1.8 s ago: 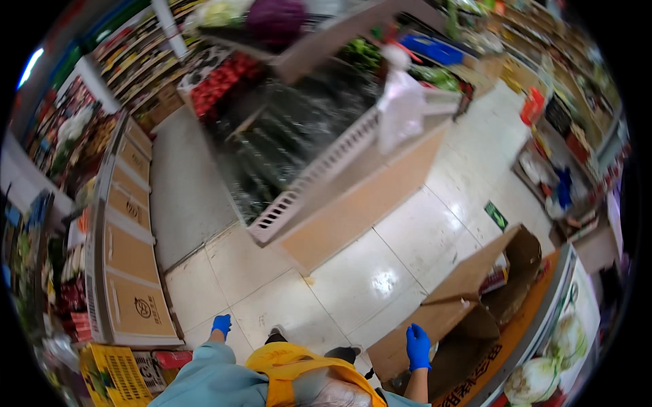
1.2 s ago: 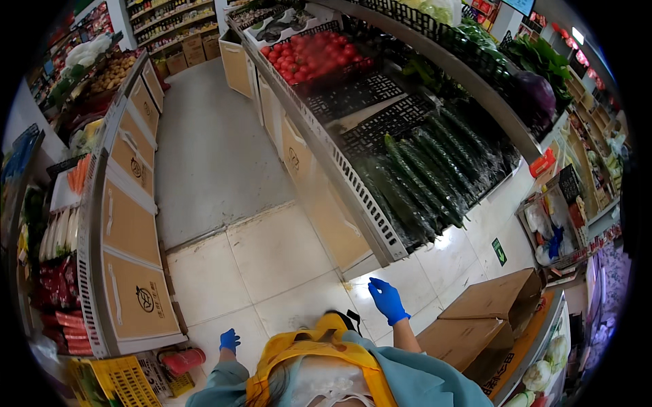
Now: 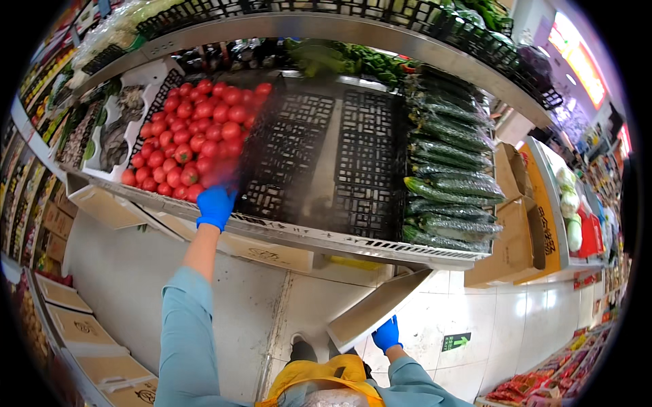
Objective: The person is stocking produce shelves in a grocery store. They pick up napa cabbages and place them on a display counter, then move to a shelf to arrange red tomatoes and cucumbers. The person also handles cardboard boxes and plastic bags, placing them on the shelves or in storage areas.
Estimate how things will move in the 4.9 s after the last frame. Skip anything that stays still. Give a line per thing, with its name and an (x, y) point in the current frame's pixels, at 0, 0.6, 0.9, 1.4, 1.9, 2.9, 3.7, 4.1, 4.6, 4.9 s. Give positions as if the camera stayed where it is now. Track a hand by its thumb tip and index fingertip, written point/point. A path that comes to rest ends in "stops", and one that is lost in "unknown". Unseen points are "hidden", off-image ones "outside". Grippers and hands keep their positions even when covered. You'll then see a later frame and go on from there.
tan cabinet door with white frame: (377, 307) (403, 321) (406, 320) (408, 321) (407, 321) (425, 305) stops
tan cabinet door with white frame and logo: (265, 253) (265, 253) (265, 253) (265, 253) (265, 253) (265, 253) (225, 283) (199, 284) stops
brown cardboard sheet with printed white back: hidden hidden hidden hidden hidden hidden (288, 220) (284, 212) (284, 204) (284, 201)
left hand: (235, 190)/(224, 195) (247, 162)/(237, 161) (251, 118)/(248, 121) (257, 116)/(251, 122) (259, 136)/(247, 129) (319, 295)/(321, 288) (257, 325)/(249, 323) (221, 330)/(214, 330) stops
right hand: (373, 327)/(374, 315) (415, 353)/(422, 354) (423, 357)/(426, 362) (428, 358)/(430, 363) (426, 358)/(429, 362) (354, 266)/(358, 252) (309, 253)/(311, 241) (288, 233)/(288, 228) (292, 232)/(290, 226) (289, 229)/(289, 223)

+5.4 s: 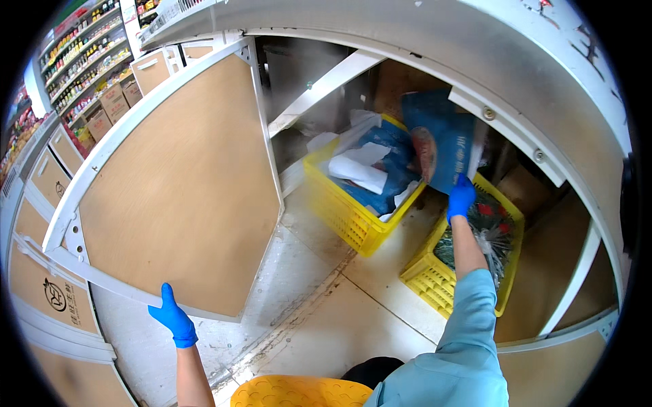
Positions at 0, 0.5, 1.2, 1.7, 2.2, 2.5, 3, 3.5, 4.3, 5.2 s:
tan cabinet door with white frame and logo: (173, 188) (215, 184) (253, 150) stops
brown cardboard sheet with printed white back: hidden hidden hidden hidden hidden hidden (268, 310) (288, 193) (365, 344) (365, 344)
red and blue printed carton sheet: (440, 140) (462, 221) (608, 281) hidden hidden (165, 61) (126, 137) (151, 156) outside (151, 236)
left hand: (164, 284)/(154, 277) (232, 308)/(222, 301) (506, 405)/(479, 403) unknown
right hand: (462, 175)/(457, 175) (503, 256)/(498, 254) unknown

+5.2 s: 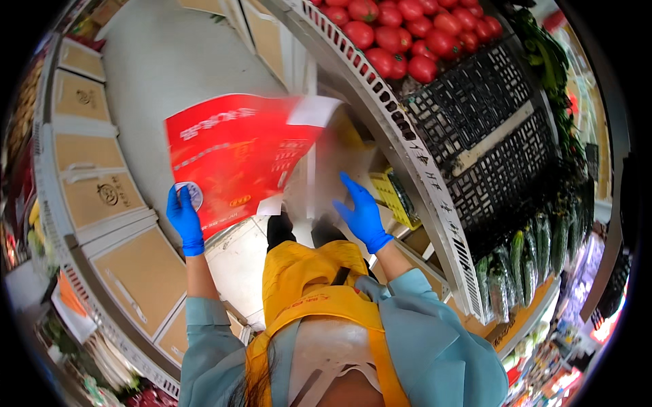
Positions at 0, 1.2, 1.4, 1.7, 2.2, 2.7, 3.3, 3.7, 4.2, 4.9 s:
brown cardboard sheet with printed white back: (335, 203) (335, 203) (335, 203) (366, 250) (366, 263) (447, 323) (550, 120) (484, 162) (509, 158) (542, 121)
red and blue printed carton sheet: (244, 158) (354, 251) (336, 245) (322, 186) (345, 177) (334, 182) stops
left hand: (183, 191)/(180, 184) (393, 285)/(392, 284) (366, 255)/(365, 253) (352, 194)/(351, 191) (335, 239)/(349, 234) (442, 296)/(451, 291) (413, 90)/(423, 71) (422, 86)/(437, 59) (443, 89)/(449, 60) (468, 106)/(480, 100)
right hand: (335, 205)/(345, 178) (368, 318)/(374, 320) (355, 298)/(354, 299) (336, 264)/(331, 270) (355, 257)/(357, 256) (412, 348)/(427, 342) (525, 212)/(533, 188) (458, 212)/(458, 202) (468, 214)/(470, 199) (539, 178)/(541, 161)

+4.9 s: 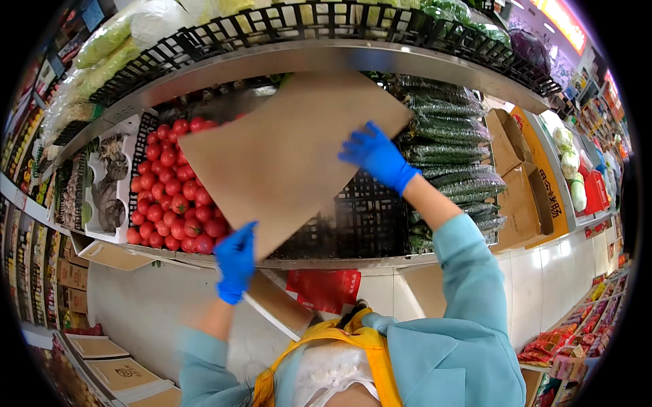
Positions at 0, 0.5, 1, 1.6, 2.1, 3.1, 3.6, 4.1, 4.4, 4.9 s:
tan cabinet door with white frame and logo: (275, 305) (275, 305) (275, 305) (275, 305) (275, 305) (275, 305) (275, 305) (231, 320) (226, 326) (223, 327)
brown cardboard sheet with printed white back: (290, 158) (322, 171) (322, 170) (324, 175) (334, 176) (328, 191) stops
left hand: (250, 233)/(251, 221) (338, 238)/(336, 227) (253, 247)/(248, 243) (251, 243)/(246, 244) (281, 231)/(283, 224) (288, 254)/(266, 243) (296, 352)/(264, 353) (230, 380)/(223, 379) (214, 385)/(206, 384) (216, 384)/(206, 385)
right hand: (359, 156)/(343, 149) (365, 200)/(367, 194) (370, 200)/(368, 198) (371, 205)/(370, 201) (379, 206)/(388, 196) (438, 280)/(434, 273) (351, 339)/(345, 326) (358, 314)/(362, 317) (346, 294)/(348, 294) (351, 304)/(365, 301)

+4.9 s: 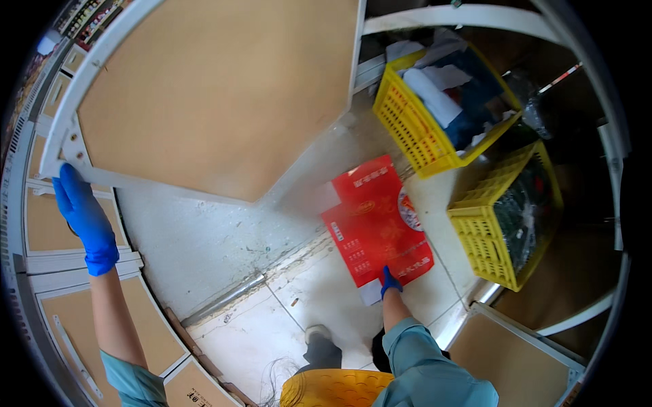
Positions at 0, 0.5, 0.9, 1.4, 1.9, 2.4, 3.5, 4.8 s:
tan cabinet door with white frame and logo: (209, 97) (250, 84) (208, 95) (368, 68) outside stops
red and blue printed carton sheet: (377, 226) (373, 204) (372, 197) hidden hidden hidden hidden hidden
left hand: (69, 181)/(64, 168) (103, 199)/(106, 187) (67, 171)/(64, 156) (399, 315)/(350, 237) unknown
right hand: (384, 270)/(397, 283) (393, 275)/(391, 281) (380, 253)/(377, 253) (599, 321)/(597, 309) unknown

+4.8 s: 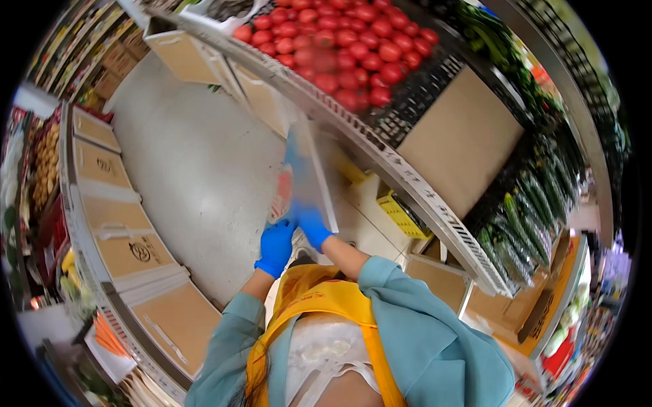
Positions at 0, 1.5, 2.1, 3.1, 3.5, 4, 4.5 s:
red and blue printed carton sheet: (288, 183) (236, 214) (263, 207) (288, 199) (285, 181) (311, 208) (280, 223)
left hand: (284, 235)/(292, 221) (268, 256)/(259, 242) (224, 236)/(207, 232) (238, 206)/(244, 195) (239, 213)/(244, 203) (310, 223)/(310, 210) (312, 223)/(318, 209)
right hand: (297, 204)/(294, 206) (249, 241)/(251, 237) (282, 215)/(280, 203) (357, 183)/(354, 175) (352, 153)/(347, 146) (292, 233)/(289, 219) (331, 206)/(325, 192)

